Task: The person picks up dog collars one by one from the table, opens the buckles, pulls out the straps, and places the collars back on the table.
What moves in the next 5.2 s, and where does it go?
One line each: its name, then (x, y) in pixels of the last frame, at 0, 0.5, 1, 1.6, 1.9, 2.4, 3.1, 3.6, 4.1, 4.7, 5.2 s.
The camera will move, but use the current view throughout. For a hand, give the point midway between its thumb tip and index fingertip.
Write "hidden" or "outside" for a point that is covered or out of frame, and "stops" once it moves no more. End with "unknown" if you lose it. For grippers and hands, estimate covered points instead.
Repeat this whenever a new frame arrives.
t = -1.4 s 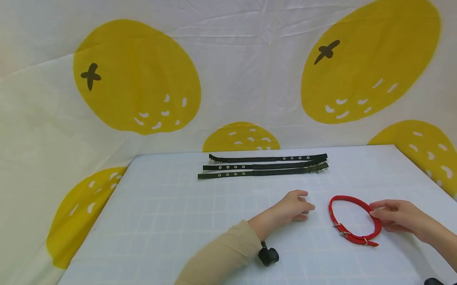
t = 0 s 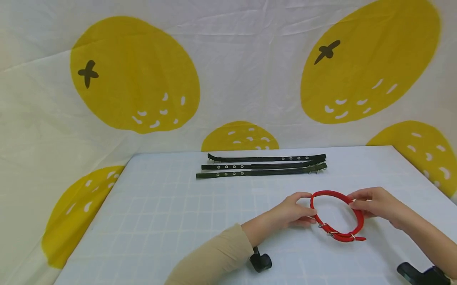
red dog collar: (337, 215) (310, 224) (280, 224) (261, 218) (255, 214) (256, 212) (263, 213) (263, 215) (261, 215) stops
left hand: (318, 206) (291, 215) (262, 217) (242, 212) (237, 208) (235, 210) (239, 207) (256, 219) (257, 223) (254, 223) (254, 224)
right hand: (351, 205) (320, 211) (291, 207) (275, 207) (267, 234) (263, 228) (264, 217) (260, 220) stops

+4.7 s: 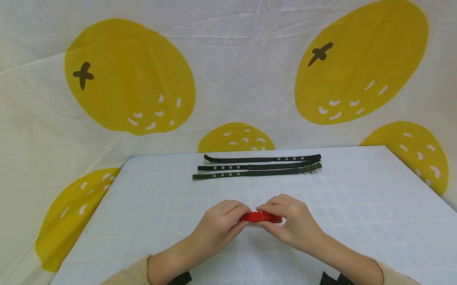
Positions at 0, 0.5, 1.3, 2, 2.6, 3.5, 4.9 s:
red dog collar: (258, 217) (255, 218) (254, 224) (252, 224) (249, 219) (247, 217) (248, 221)
left hand: (250, 223) (250, 224) (247, 221) (247, 222) (250, 216) stops
right hand: (258, 221) (257, 220) (255, 220) (256, 220) (262, 210) (271, 199) (261, 217)

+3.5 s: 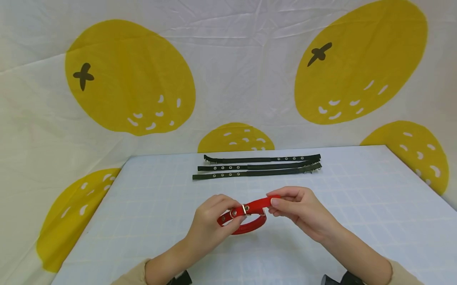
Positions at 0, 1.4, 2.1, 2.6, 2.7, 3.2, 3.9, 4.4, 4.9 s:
left hand: (243, 216) (246, 216) (241, 212) (236, 213) (236, 214) (245, 223) (246, 220) (236, 216) (231, 213)
right hand: (270, 199) (261, 217) (267, 212) (270, 213) (270, 214) (263, 221) (263, 216) (273, 209) (280, 203)

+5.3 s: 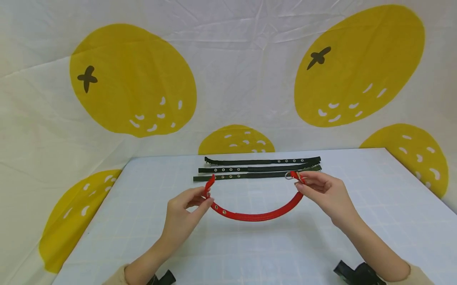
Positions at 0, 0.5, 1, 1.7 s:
red dog collar: (254, 215) (255, 189) (258, 182) (256, 185)
left hand: (210, 197) (195, 179) (191, 177) (195, 181)
right hand: (298, 182) (318, 166) (326, 165) (318, 168)

